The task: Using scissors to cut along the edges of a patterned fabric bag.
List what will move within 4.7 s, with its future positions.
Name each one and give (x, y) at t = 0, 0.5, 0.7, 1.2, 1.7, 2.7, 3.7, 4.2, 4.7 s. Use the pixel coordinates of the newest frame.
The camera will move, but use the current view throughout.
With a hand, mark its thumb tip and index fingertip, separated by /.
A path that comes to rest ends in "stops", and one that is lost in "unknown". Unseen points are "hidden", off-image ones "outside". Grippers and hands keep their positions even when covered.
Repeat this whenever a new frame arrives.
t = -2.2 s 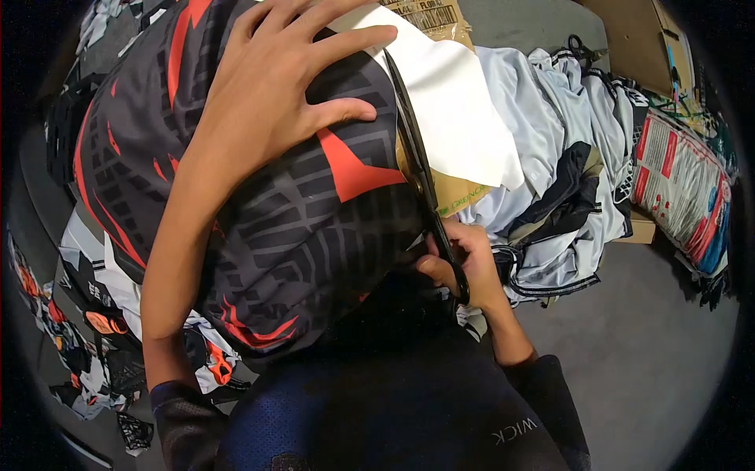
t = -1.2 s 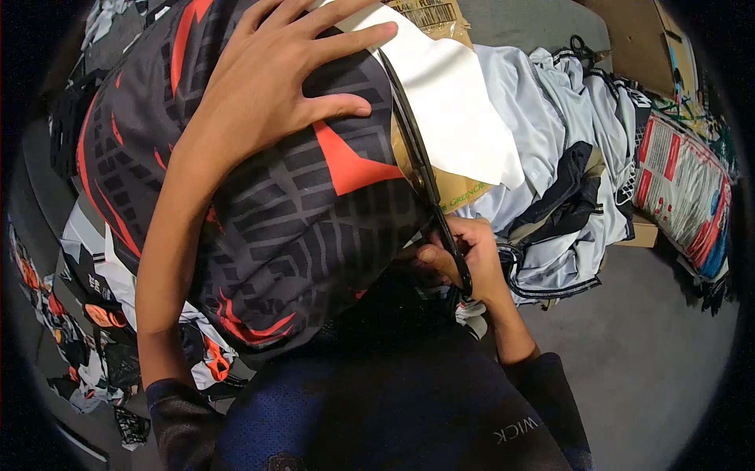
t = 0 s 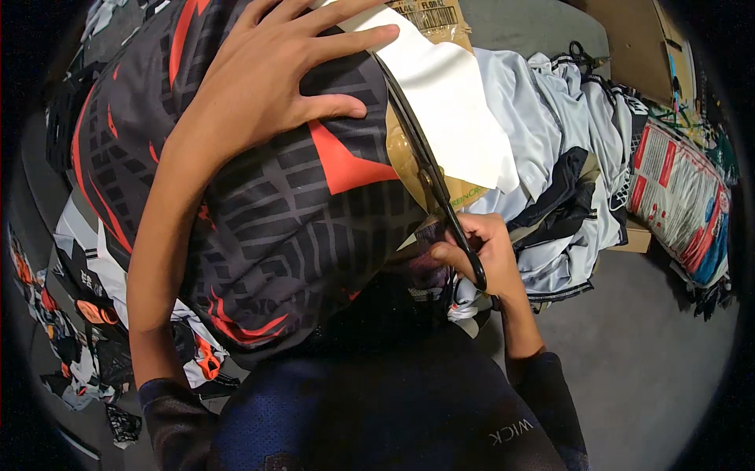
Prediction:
large black scissors: (433, 178) (437, 177) (437, 177) (443, 174) (437, 176) (472, 95) (423, 280) (406, 225) (403, 221)
dark gray and red patterned fabric with white edge: hidden hidden (254, 173) (256, 172) (249, 176) (234, 179) (215, 235) (216, 240) (225, 240)
right hand: (430, 251)/(467, 255) (436, 249)/(473, 255) (438, 248)/(474, 252) (443, 245)/(479, 249) (445, 257)/(477, 252) (458, 146)/(462, 150) (438, 345)/(449, 326) (410, 309)/(426, 292) (402, 302)/(428, 284)

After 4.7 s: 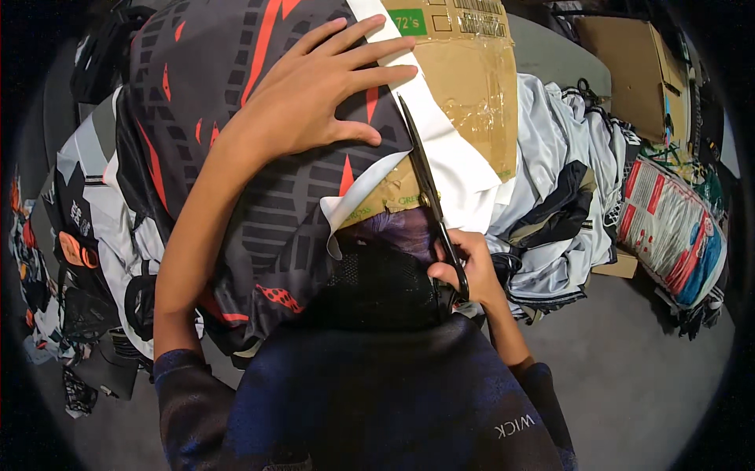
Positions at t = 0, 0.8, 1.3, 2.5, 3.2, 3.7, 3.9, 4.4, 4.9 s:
large black scissors: (432, 198) (431, 198) (431, 197) (432, 196) (432, 195) (429, 181) (426, 167) stops
dark gray and red patterned fabric with white edge: (265, 171) (268, 172) hidden (264, 174) (262, 172) (259, 159) (261, 155) stops
right hand: (423, 273)/(445, 264) (419, 268)/(450, 266) (422, 268)/(445, 262) (424, 263)/(451, 266) (426, 262)/(452, 266) (423, 262)/(449, 257) (421, 245)/(451, 242) (418, 240)/(446, 238) (416, 236)/(445, 239)

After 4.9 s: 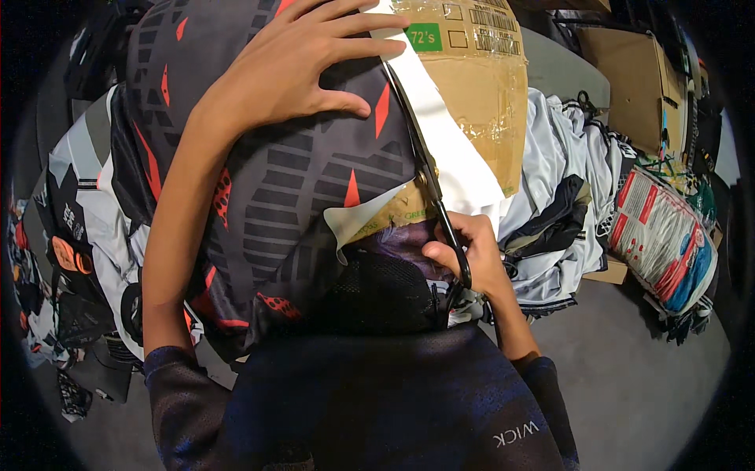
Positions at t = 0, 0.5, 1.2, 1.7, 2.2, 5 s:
large black scissors: (429, 177) (429, 177) (430, 177) hidden hidden (425, 152)

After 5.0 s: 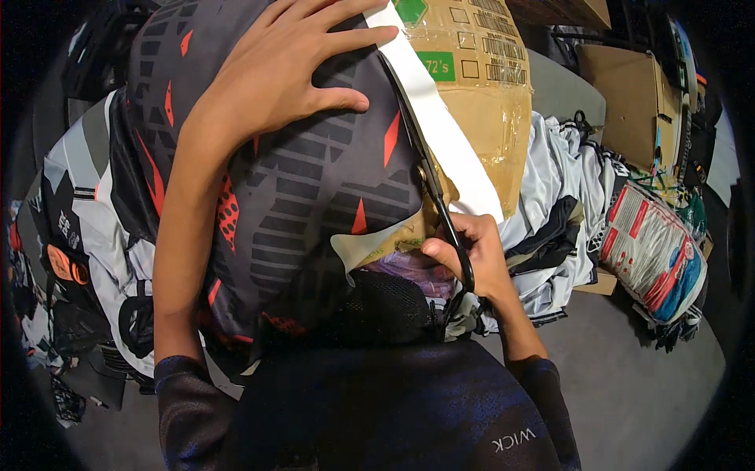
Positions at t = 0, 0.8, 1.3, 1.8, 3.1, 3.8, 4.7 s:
large black scissors: (431, 178) (430, 177) (429, 177) (428, 177) (421, 141) (417, 147) (415, 147)
dark gray and red patterned fabric with white edge: (274, 183) (273, 182) hidden hidden (267, 165) (269, 165) hidden

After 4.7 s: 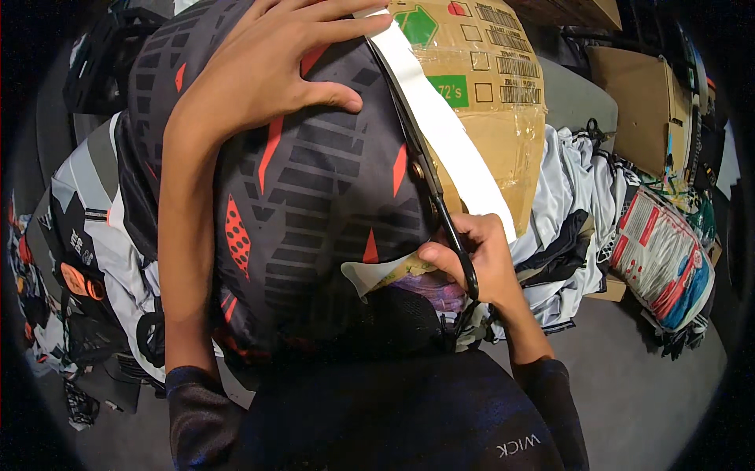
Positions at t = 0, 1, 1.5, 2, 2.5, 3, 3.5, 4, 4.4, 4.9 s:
large black scissors: (428, 173) (429, 171) (431, 170) (431, 170) (431, 170) (429, 171) (465, 211) (506, 138) (430, 62) (492, 153)
dark gray and red patterned fabric with white edge: hidden hidden hidden hidden (282, 198) (281, 193) (275, 184) (260, 204) (257, 197) (273, 219)

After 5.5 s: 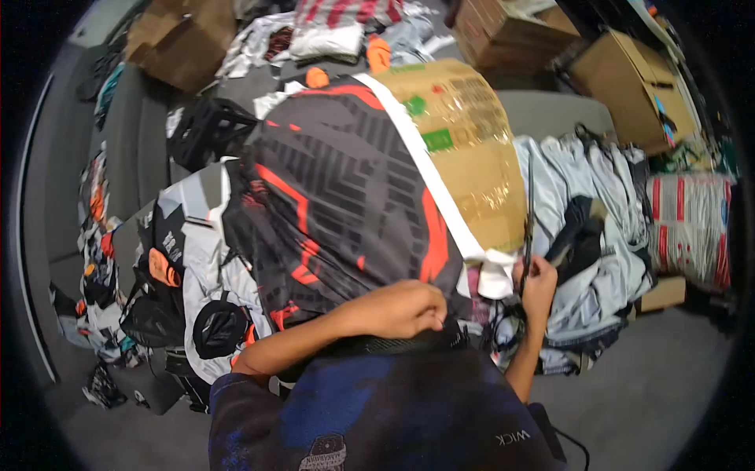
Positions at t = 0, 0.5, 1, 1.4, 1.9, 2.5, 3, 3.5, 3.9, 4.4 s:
large black scissors: (528, 230) (538, 240) (489, 281) (502, 287) (503, 287) (492, 276) (483, 263) stops
dark gray and red patterned fabric with white edge: (342, 212) (358, 223) stops
left hand: (435, 328)/(433, 324) (397, 173)/(409, 139) (430, 211)/(449, 183) (435, 218)/(452, 195) (437, 221)/(458, 194) (438, 216)/(459, 188) stops
right hand: (518, 267)/(519, 271) (517, 274)/(520, 276) (497, 335)/(509, 326) (502, 332)/(515, 325) (506, 338)/(521, 330) (490, 324)/(506, 318) (480, 312)/(498, 307) stops

